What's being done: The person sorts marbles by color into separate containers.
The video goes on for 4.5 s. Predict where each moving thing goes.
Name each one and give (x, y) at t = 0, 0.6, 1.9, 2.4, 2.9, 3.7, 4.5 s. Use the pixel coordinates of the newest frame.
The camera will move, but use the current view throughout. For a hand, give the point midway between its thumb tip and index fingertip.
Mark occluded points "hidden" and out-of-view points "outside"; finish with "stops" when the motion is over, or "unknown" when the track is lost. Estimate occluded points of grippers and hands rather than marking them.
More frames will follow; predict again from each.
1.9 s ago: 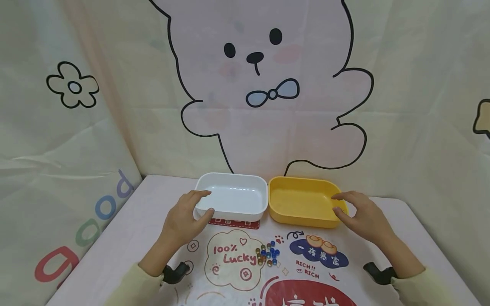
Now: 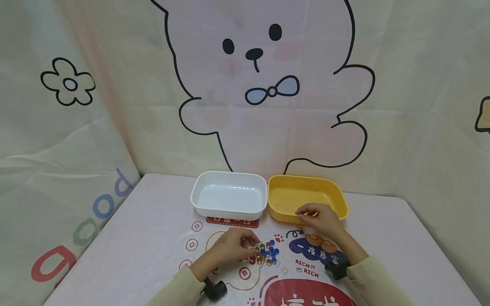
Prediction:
amber glass marble: (257, 250) (257, 249) (250, 230) (245, 211) (241, 198) (233, 192) (233, 194)
left hand: (261, 250) (261, 252) (253, 233) (247, 213) (242, 201) (235, 193) (235, 195)

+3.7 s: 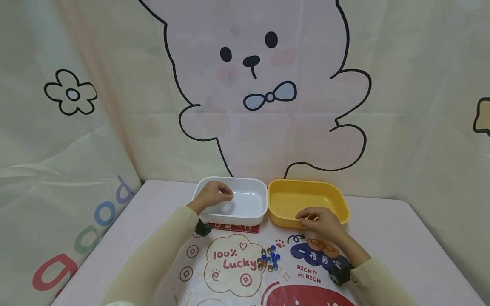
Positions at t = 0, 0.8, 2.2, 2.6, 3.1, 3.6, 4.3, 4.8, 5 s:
amber glass marble: (231, 196) (229, 196) (241, 200) stops
left hand: (235, 198) (236, 200) (237, 200) (238, 199) (240, 209) (247, 230) (262, 254) (263, 264) (263, 265)

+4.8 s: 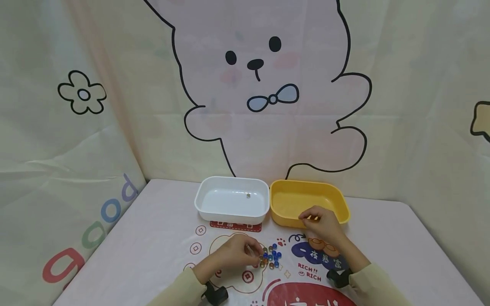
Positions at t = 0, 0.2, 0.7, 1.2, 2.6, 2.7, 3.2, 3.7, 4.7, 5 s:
amber glass marble: (261, 258) (261, 257) (262, 257) (262, 257) (240, 207) (237, 203) (233, 197) (232, 198) (232, 201) (225, 193)
left hand: (265, 262) (264, 263) (264, 262) (265, 262) (243, 208) (240, 205) (236, 199) (234, 201) (235, 204) (234, 199)

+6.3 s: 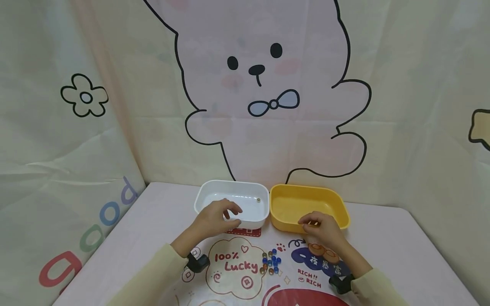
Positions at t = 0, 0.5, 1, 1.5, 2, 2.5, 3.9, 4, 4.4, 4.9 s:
amber glass marble: (264, 255) (264, 255) (264, 255) (264, 255) (265, 253) (265, 254) (251, 218) (249, 215) (244, 204) (239, 201)
left hand: (244, 219) (261, 236) (268, 249) (268, 256) (268, 257) (268, 258) (255, 220) (253, 217) (247, 208) (241, 205)

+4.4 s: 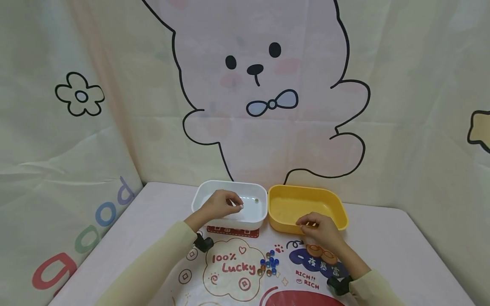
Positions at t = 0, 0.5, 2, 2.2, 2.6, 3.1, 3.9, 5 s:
amber glass marble: (241, 206) (237, 203) (250, 211) stops
left hand: (245, 209) (239, 206) (239, 205) (240, 204) (242, 206) (247, 214) (267, 250) (272, 256)

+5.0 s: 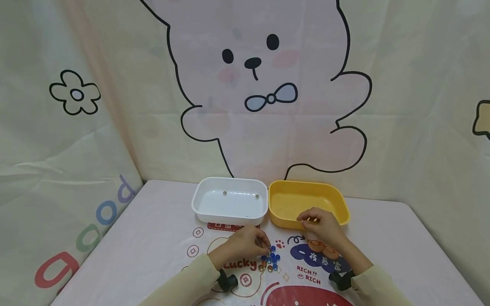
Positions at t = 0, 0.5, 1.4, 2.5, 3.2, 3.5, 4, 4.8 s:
amber glass marble: (269, 250) (269, 250) (268, 243) (250, 211) (239, 203) (236, 204) (233, 204) (240, 200)
left hand: (273, 253) (273, 255) (272, 246) (254, 213) (242, 205) (239, 206) (237, 207) (237, 201)

